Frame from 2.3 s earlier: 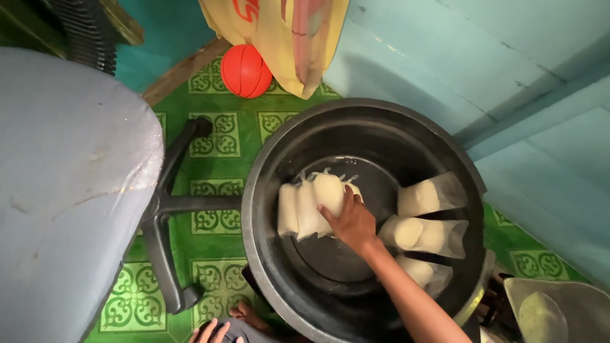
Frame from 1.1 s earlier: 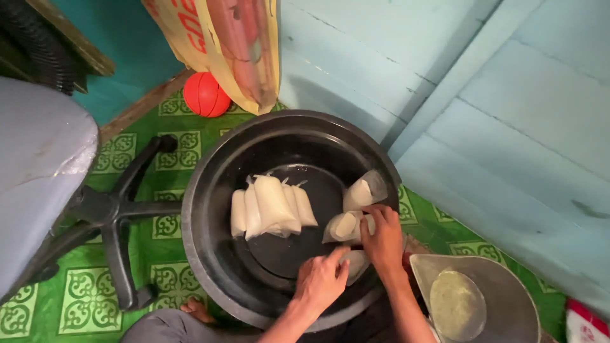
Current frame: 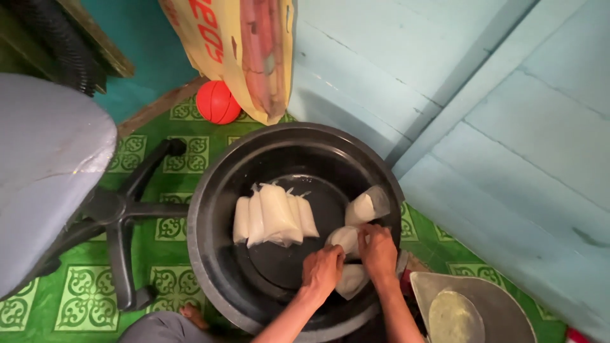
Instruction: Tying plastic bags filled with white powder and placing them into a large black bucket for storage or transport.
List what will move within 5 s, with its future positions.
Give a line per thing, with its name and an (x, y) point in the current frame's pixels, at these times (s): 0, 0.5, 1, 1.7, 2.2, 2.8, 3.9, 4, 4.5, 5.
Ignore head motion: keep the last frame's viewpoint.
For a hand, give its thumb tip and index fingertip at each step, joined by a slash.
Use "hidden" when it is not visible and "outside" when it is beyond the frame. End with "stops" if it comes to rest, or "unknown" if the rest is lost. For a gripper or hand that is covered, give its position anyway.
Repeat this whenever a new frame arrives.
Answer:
open plastic bag of white powder: (343, 240) (317, 261) (281, 284) (282, 280) (279, 280) (257, 340) outside outside outside outside
left hand: (339, 258)/(339, 257) (296, 266)/(297, 266) (256, 285)/(255, 287) (253, 284)/(256, 285) (249, 284)/(250, 284) outside/(238, 303) outside outside outside outside
right hand: (362, 235)/(362, 230) (337, 259)/(336, 258) (297, 286)/(299, 280) (297, 280)/(298, 276) (297, 279)/(296, 280) (278, 335)/(279, 336) outside outside outside outside

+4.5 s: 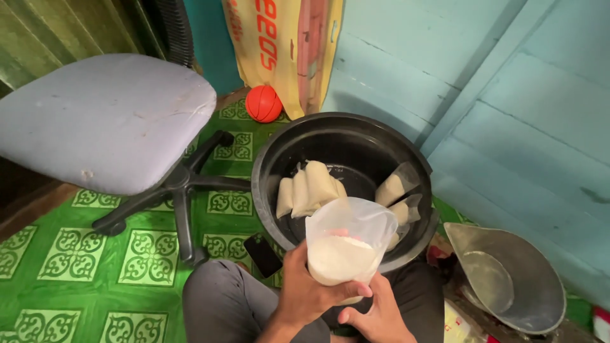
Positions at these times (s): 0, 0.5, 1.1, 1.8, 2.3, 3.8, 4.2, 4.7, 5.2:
open plastic bag of white powder: (343, 252) (335, 247) (334, 230) (360, 232) (355, 231) (353, 260) (342, 259) (334, 263) (333, 278)
left hand: (368, 296)/(346, 240) (356, 293)/(339, 235) (352, 259)/(340, 225) (347, 295)/(338, 239) (342, 298)/(321, 223) (355, 298)/(354, 256) (354, 301)/(345, 249) (347, 290)/(345, 258) (331, 312)/(328, 283)
right hand: (338, 316)/(343, 265) (340, 292)/(343, 258) (349, 283)/(352, 263) (355, 274)/(360, 237) (353, 273)/(355, 238) (424, 239)/(347, 193) (365, 244)/(362, 216) (367, 242)/(362, 234) (395, 322)/(360, 230)

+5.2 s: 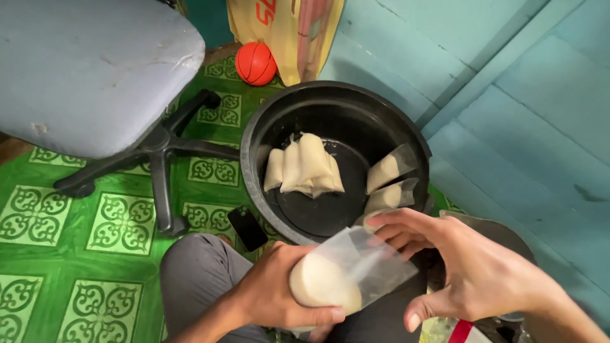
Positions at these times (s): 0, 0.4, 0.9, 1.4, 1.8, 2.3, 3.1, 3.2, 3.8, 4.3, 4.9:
open plastic bag of white powder: (338, 278) (341, 303) (340, 304) (343, 317) (351, 335) (351, 342) (350, 278) (343, 263) (339, 255) (327, 275) (310, 306)
left hand: (334, 317)/(331, 282) (337, 337)/(331, 302) (332, 341)/(329, 305) outside/(327, 320) outside/(334, 334) outside/(342, 338) (356, 333)/(333, 246) (366, 313)/(331, 238) (347, 294)/(341, 252) (346, 317)/(335, 235) (363, 341)/(352, 257)
right hand: (407, 333)/(371, 226) outside/(376, 303) outside/(396, 329) outside/(363, 325) outside/(500, 334) outside (378, 290)/(398, 317) (353, 275)/(352, 313) (389, 231)/(371, 180) (376, 259)/(373, 265) (326, 298)/(324, 295)

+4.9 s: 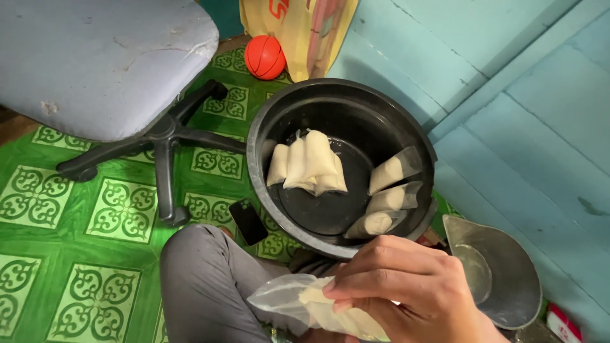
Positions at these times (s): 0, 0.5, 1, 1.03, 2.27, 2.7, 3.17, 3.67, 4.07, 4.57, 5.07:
open plastic bag of white powder: (319, 305) (348, 277) (334, 265) (337, 269) (338, 309) (346, 323) outside (343, 321) (346, 297) (349, 301) (344, 304)
left hand: (366, 342)/(357, 258) (365, 315)/(355, 247) (327, 305)/(331, 270) (328, 309)/(330, 274) outside/(357, 288) outside/(342, 315) outside/(347, 337) outside/(339, 317) (356, 330)/(349, 298) (356, 333)/(352, 298) (352, 336)/(344, 309)
right hand: (335, 298)/(334, 294) (396, 255)/(389, 244) (425, 286)/(415, 205) (420, 298)/(404, 212) (363, 336)/(392, 335) outside unknown

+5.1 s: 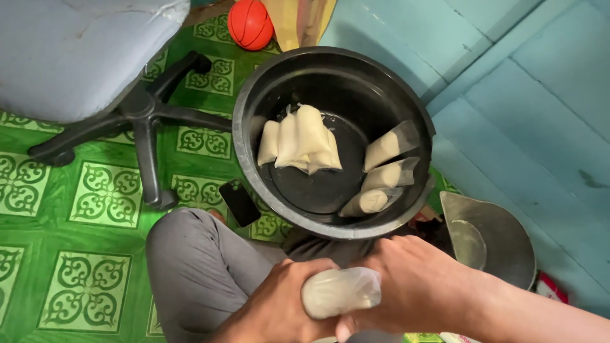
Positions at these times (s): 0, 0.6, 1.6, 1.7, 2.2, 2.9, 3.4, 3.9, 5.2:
open plastic bag of white powder: (339, 292) (341, 324) (345, 320) (344, 302) (344, 253) (351, 229) (348, 227) (344, 220) (343, 235)
left hand: (348, 326)/(339, 298) (324, 340)/(334, 321) (344, 340)/(347, 314) (351, 331)/(353, 302) (351, 273)/(347, 248) (334, 223)/(335, 217) (336, 220)/(327, 211) (328, 219)/(324, 211) (328, 252)/(305, 247)
right hand: (349, 329)/(372, 299) (396, 332)/(383, 322) (389, 310)/(400, 305) (382, 305)/(392, 283) (374, 240)/(369, 223) (365, 221)/(365, 211) (383, 214)/(377, 201) (380, 207)/(374, 197) (370, 229)/(361, 225)

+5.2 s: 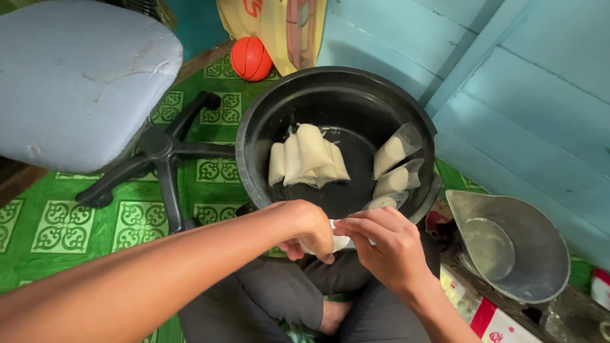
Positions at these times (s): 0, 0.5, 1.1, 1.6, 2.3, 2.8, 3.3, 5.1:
open plastic bag of white powder: (334, 239) (333, 232) (314, 246) (321, 249) (331, 254) (342, 257) (331, 291) (443, 269)
left hand: (326, 257)/(305, 255) (316, 244)/(308, 237) (308, 239)/(307, 237) (298, 242)/(294, 239) (300, 261)/(298, 258) (309, 273)/(320, 270) (339, 280)/(298, 305) (377, 256)/(376, 266)
right hand: (351, 230)/(339, 227) (363, 232)/(349, 224) (328, 255)/(336, 232) (344, 244)/(346, 241) (356, 249)/(360, 249) (371, 261)/(378, 260) (346, 271)/(374, 303) unknown

